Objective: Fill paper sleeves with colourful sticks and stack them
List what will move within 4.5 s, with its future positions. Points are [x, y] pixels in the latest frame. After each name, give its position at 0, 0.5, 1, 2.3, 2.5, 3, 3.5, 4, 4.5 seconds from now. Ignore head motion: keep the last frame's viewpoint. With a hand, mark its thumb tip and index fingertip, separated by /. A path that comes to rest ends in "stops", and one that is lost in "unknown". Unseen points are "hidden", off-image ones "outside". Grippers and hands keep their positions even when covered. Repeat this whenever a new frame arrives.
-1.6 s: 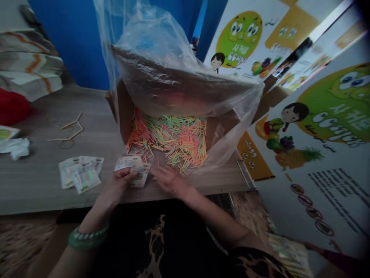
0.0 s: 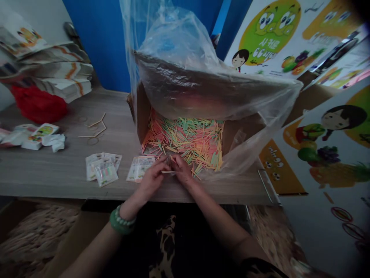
printed paper sleeve: [165, 166] [161, 164] [158, 170] [164, 172] [164, 172] [160, 173] [154, 178] [114, 164] [105, 170]
bunch of colourful sticks: [171, 160] [171, 159] [169, 160] [168, 159] [166, 163] [161, 164] hidden hidden hidden
left hand: [165, 173]/[170, 173] [162, 164]/[164, 162] [159, 166]/[159, 163] [165, 171]/[160, 177] [166, 172]/[161, 177] [162, 167]/[166, 166] [153, 172]/[157, 172] [114, 158]/[113, 151] [173, 182]/[180, 178]
right hand: [170, 163]/[169, 162] [169, 163]/[167, 156] [171, 159]/[169, 155] [171, 147]/[171, 151] [168, 153]/[168, 156] [162, 164]/[160, 159] [156, 176]/[157, 181] [164, 171]/[160, 171] [193, 165]/[183, 160]

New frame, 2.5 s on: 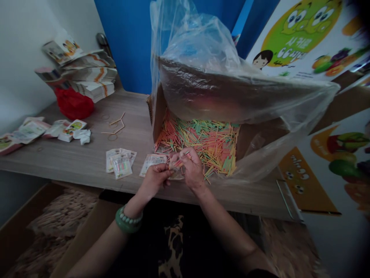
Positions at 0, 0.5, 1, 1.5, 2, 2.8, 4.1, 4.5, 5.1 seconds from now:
printed paper sleeve: [175, 171] [171, 171] [165, 176] [129, 159] [121, 164] stops
left hand: [177, 171]/[172, 175] [173, 165]/[178, 165] [165, 170]/[169, 170] [130, 154]/[130, 147] [183, 182]/[190, 179] [191, 178]/[192, 177] [183, 163]/[188, 158] [156, 161]/[149, 157] [153, 162]/[147, 162]
right hand: [181, 153]/[180, 156] [174, 163]/[172, 157] [167, 174]/[168, 179] [175, 170]/[171, 170] [203, 167]/[194, 161] [202, 161]/[196, 159] [178, 161]/[175, 162] [181, 161]/[181, 157] [182, 160]/[180, 161]

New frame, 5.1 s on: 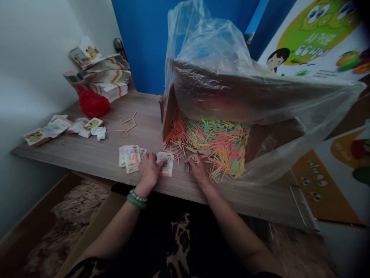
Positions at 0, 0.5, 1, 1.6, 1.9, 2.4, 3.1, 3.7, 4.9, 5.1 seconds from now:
printed paper sleeve: [165, 164] [164, 160] [164, 161] [179, 164] [178, 162] [179, 171] [181, 174] [183, 174] [140, 164] [135, 158]
bunch of colourful sticks: [190, 161] [193, 160] [192, 160] [188, 160] [189, 162] [199, 160] [189, 162] [183, 163] hidden hidden
left hand: [161, 159]/[156, 159] [161, 155]/[158, 158] [158, 153]/[161, 149] [184, 160]/[183, 165] [181, 161]/[175, 166] [184, 169]/[175, 172] [185, 169]/[181, 173] [188, 169]/[186, 174] [139, 155]/[142, 159] [129, 149]/[134, 152]
right hand: [190, 159]/[187, 160] [192, 158]/[192, 157] [192, 158]/[190, 157] [186, 159]/[188, 164] [187, 161]/[186, 164] [202, 148]/[201, 152] [194, 153]/[192, 157] [183, 158]/[181, 163] [155, 169]/[153, 171] [144, 172]/[139, 169]

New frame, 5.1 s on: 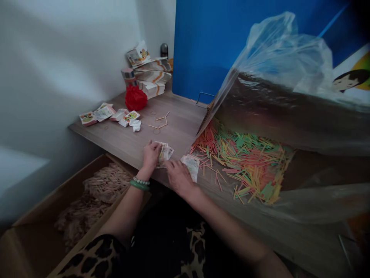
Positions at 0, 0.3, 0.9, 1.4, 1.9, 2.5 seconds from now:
left hand: [159, 145]/[162, 149] [166, 148]/[168, 145] [147, 158]/[147, 156] [150, 155]/[154, 155] [158, 153]/[160, 154] [161, 154]/[161, 147]
right hand: [170, 171]/[166, 167] [163, 162]/[162, 158] [168, 161]/[165, 158] [166, 163]/[164, 160] [172, 159]/[170, 147] [162, 168]/[160, 163]

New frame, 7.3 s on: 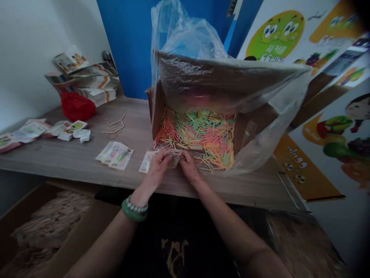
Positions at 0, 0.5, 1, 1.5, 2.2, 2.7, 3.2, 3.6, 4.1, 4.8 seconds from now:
printed paper sleeve: [172, 159] [164, 171] [171, 177] [173, 178] [176, 180] [175, 181] [168, 172] [165, 170] [133, 166] [120, 156]
bunch of colourful sticks: [182, 157] [180, 156] [182, 156] [180, 160] [177, 165] [176, 167] [174, 162] hidden hidden hidden
left hand: [175, 156]/[176, 154] [170, 165]/[164, 171] [175, 172]/[168, 176] [176, 173]/[172, 178] [179, 175]/[175, 178] [179, 177]/[176, 179] [174, 164]/[174, 168] [172, 170]/[172, 165] [137, 157]/[139, 162] [151, 158]/[151, 161]
right hand: [176, 158]/[174, 156] [181, 154]/[180, 157] [186, 146]/[184, 150] [186, 150]/[184, 153] [181, 155]/[179, 159] [181, 155]/[180, 158] unknown

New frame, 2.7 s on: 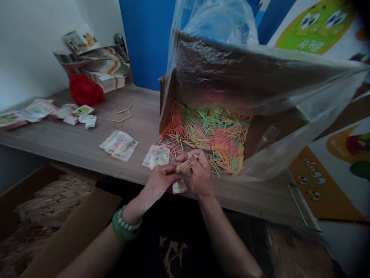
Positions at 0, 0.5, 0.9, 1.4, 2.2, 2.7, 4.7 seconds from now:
printed paper sleeve: [179, 181] [174, 171] [170, 168] [137, 159] [124, 147] stops
printed paper sleeve: hidden hidden [155, 156] [156, 159] [159, 157] [166, 156] [200, 157]
left hand: [184, 177]/[180, 179] [181, 163]/[180, 167] [177, 168]/[177, 163] [142, 151]/[143, 156] [155, 153]/[156, 156] [165, 151]/[165, 162] [194, 154]/[197, 156]

